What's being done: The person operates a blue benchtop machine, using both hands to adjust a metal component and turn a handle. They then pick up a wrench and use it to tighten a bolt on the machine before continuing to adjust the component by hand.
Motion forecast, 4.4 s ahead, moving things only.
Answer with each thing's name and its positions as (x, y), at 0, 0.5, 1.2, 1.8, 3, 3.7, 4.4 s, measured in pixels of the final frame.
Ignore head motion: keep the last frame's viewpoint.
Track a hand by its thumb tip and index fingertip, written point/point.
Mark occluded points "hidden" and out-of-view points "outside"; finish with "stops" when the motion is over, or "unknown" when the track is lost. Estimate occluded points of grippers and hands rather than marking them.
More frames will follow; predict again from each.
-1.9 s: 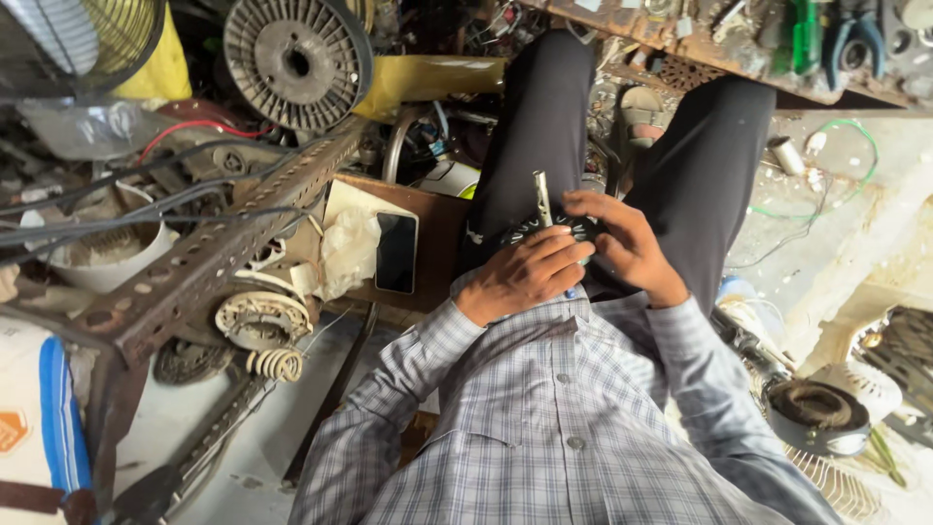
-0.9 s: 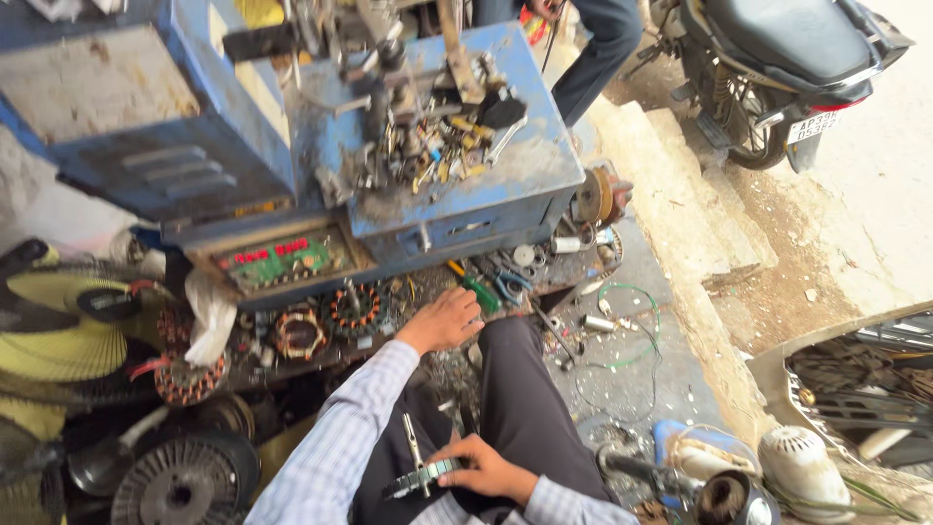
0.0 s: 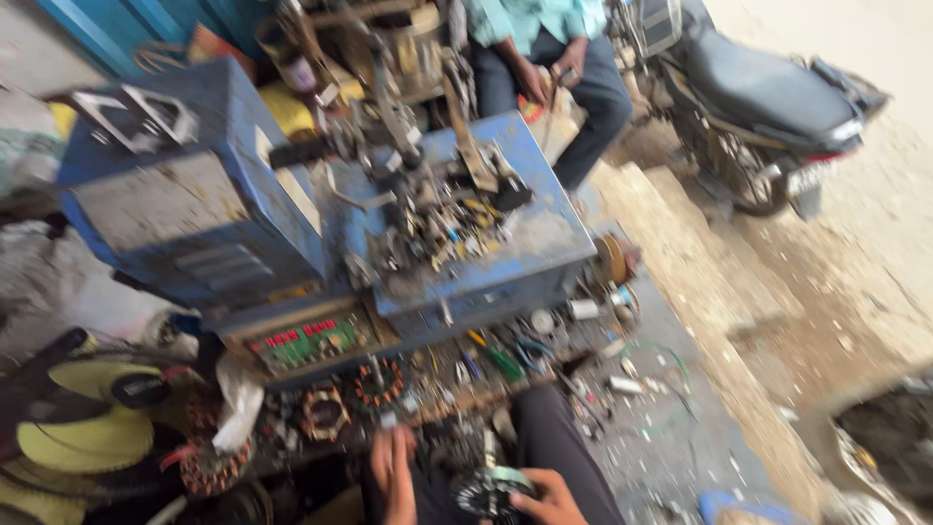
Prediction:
round green motor stator with shaft: (490, 493) (429, 457) (406, 123) (533, 121) (522, 106) (495, 90) (525, 46)
left hand: (414, 423)/(413, 415) (413, 405)/(396, 394) (433, 60)/(380, 33) (499, 38)/outside (498, 104)/(459, 3) (467, 96)/outside (501, 42)/outside
right hand: (505, 488)/(516, 464) (466, 470)/(444, 461) (455, 240)/(453, 211) (560, 214)/(551, 217) (515, 178)/(523, 191) (505, 149)/(507, 167) (564, 89)/(571, 71)

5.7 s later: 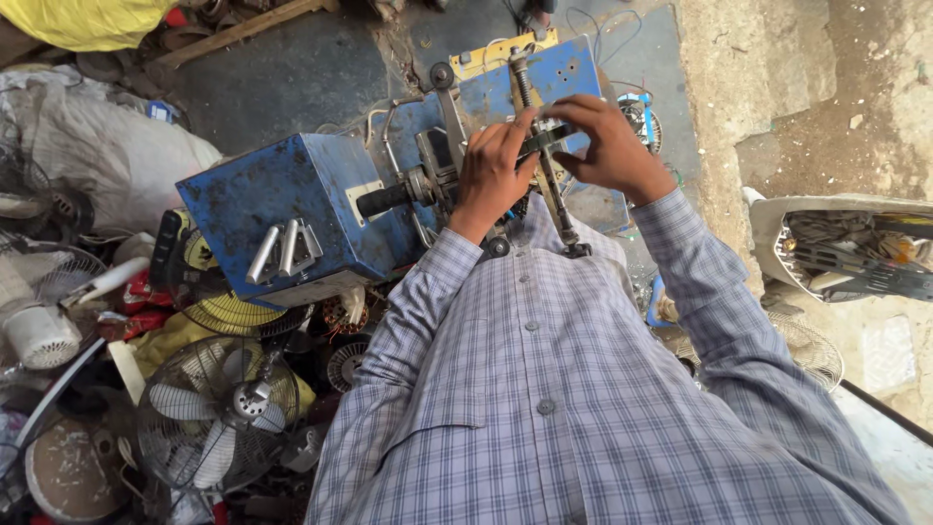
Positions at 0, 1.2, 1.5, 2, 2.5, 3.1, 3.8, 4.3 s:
left hand: (537, 159)/(533, 107) (526, 155)/(533, 117) (532, 157)/(535, 117) (512, 159)/(523, 115) (537, 155)/(536, 116) (515, 161)/(522, 115) (541, 157)/(542, 119) (534, 156)/(543, 121)
right hand: (557, 157)/(548, 118) (554, 151)/(555, 106) (565, 154)/(550, 99) (557, 151)/(559, 107) (554, 156)/(544, 105) (553, 158)/(552, 105) (557, 163)/(557, 100) (561, 160)/(559, 114)

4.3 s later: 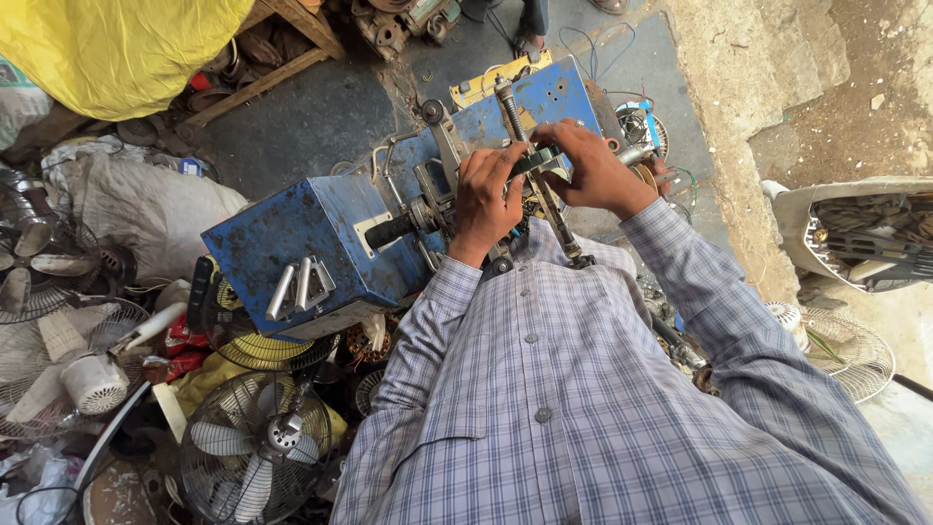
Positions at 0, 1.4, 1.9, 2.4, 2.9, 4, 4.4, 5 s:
left hand: (520, 175)/(523, 142) (530, 175)/(525, 131) (529, 173)/(528, 133) (514, 175)/(501, 124) (516, 173)/(504, 130) (497, 182)/(496, 145) (495, 188)/(494, 144) (488, 185)/(498, 148)

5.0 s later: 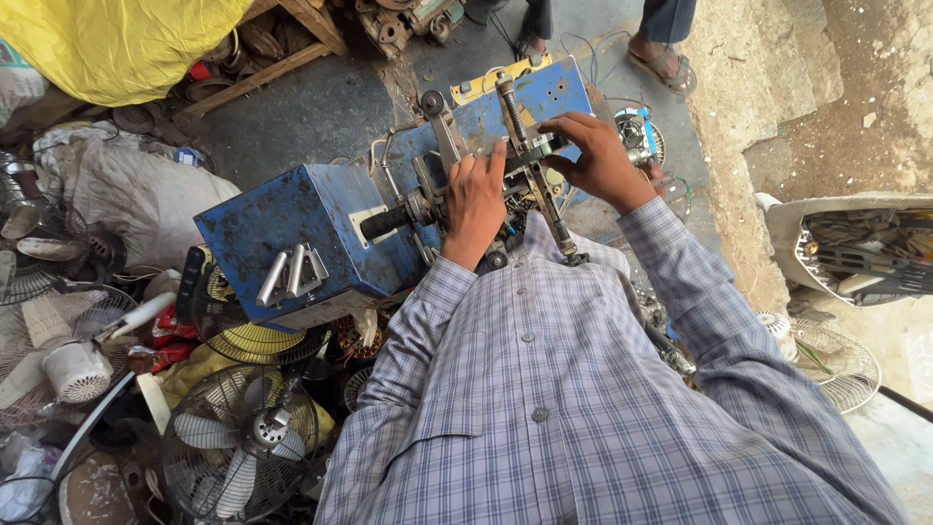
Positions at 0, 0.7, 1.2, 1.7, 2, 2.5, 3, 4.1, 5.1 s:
small steel wrench: hidden hidden hidden hidden hidden (536, 326) (447, 292) (437, 278) hidden
left hand: (488, 180)/(499, 143) (428, 268)/(420, 262) (432, 304)/(423, 314) (420, 367)/(414, 362) (406, 392)/(400, 387) (415, 365)/(411, 347) (429, 285)/(420, 259) (429, 278)/(421, 256) (413, 258)/(412, 262)
right hand: (542, 168)/(542, 128) (512, 204)/(528, 206) (536, 216)/(533, 217) (533, 233)/(550, 232) (541, 231)/(561, 230) (536, 312)/(535, 312) (446, 286)/(444, 291) (437, 272)/(431, 282) (371, 243)/(379, 242)

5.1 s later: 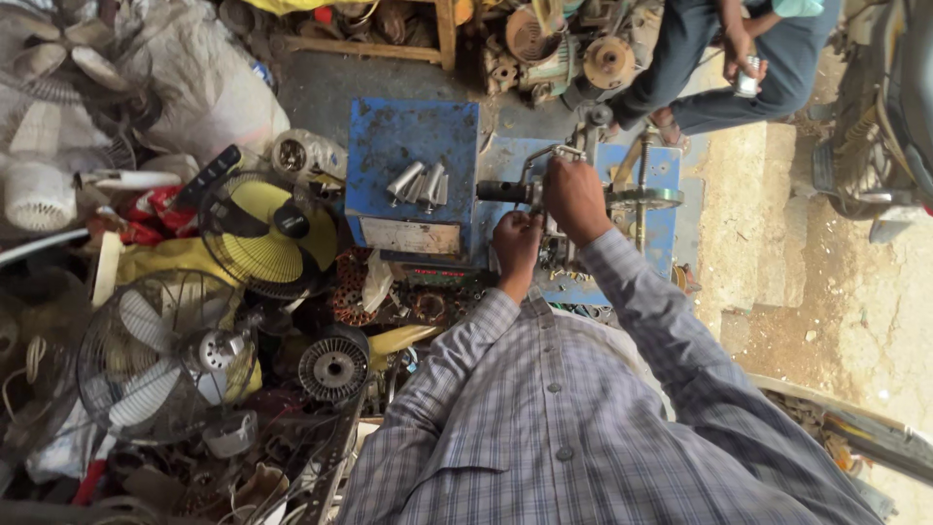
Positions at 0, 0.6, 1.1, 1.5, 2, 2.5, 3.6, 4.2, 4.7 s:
small steel wrench: hidden hidden hidden (743, 168) (680, 274) (665, 282) (712, 272) (713, 267) (660, 231)
triangular steel winding guide: hidden (527, 162) (534, 157) (532, 148) (549, 143) (566, 107) (426, 129) stops
left hand: (539, 216)/(530, 221) (530, 186)/(527, 173) (545, 156)/(537, 153) (545, 165)/(539, 149) (566, 157)/(567, 141) (596, 110)/(597, 109) (503, 185)/(500, 183) (582, 229)/(564, 215) (568, 219)/(570, 214)
right hand: (550, 175)/(555, 178) (537, 174)/(542, 177) (539, 107)/(539, 106) (770, 170)/(789, 149) (683, 282)/(692, 273) (675, 293)/(679, 287) (710, 283)/(708, 284) (712, 276)/(710, 277) (658, 240)/(662, 218)

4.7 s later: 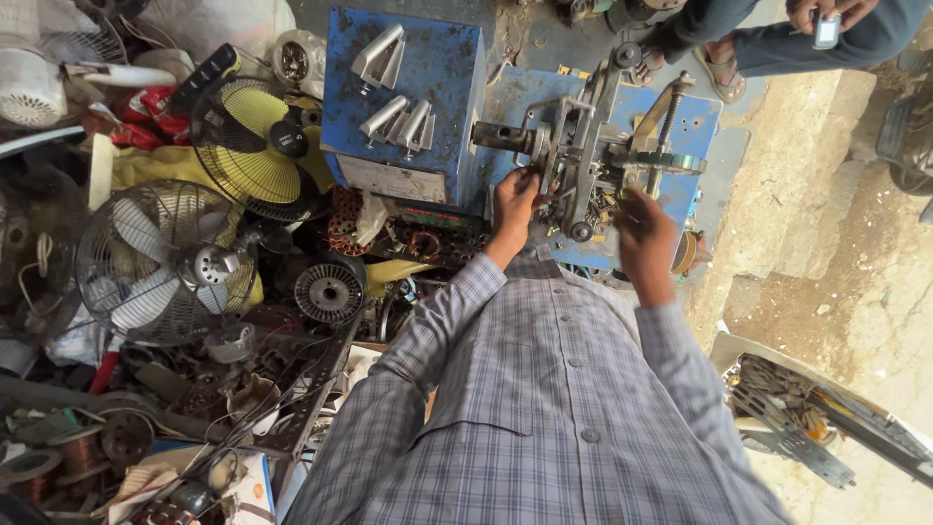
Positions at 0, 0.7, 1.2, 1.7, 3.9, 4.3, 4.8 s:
small steel wrench: (624, 201) (608, 173) (604, 177) (605, 197) hidden hidden hidden
triangular steel winding guide: (536, 187) (539, 192) (537, 203) (531, 210) (444, 261) (502, 220) hidden
left hand: (537, 176)/(542, 170) (544, 181)/(542, 178) (544, 186)/(548, 200) (530, 229)/(525, 213) (433, 262)/(433, 254) (492, 208)/(483, 201) (573, 180)/(570, 172)
right hand: (620, 211)/(628, 188) (607, 181)/(605, 169) (602, 189)/(599, 177) (592, 202)/(594, 184) (536, 222)/(538, 216) (555, 260)/(559, 256) (572, 264)/(573, 266)

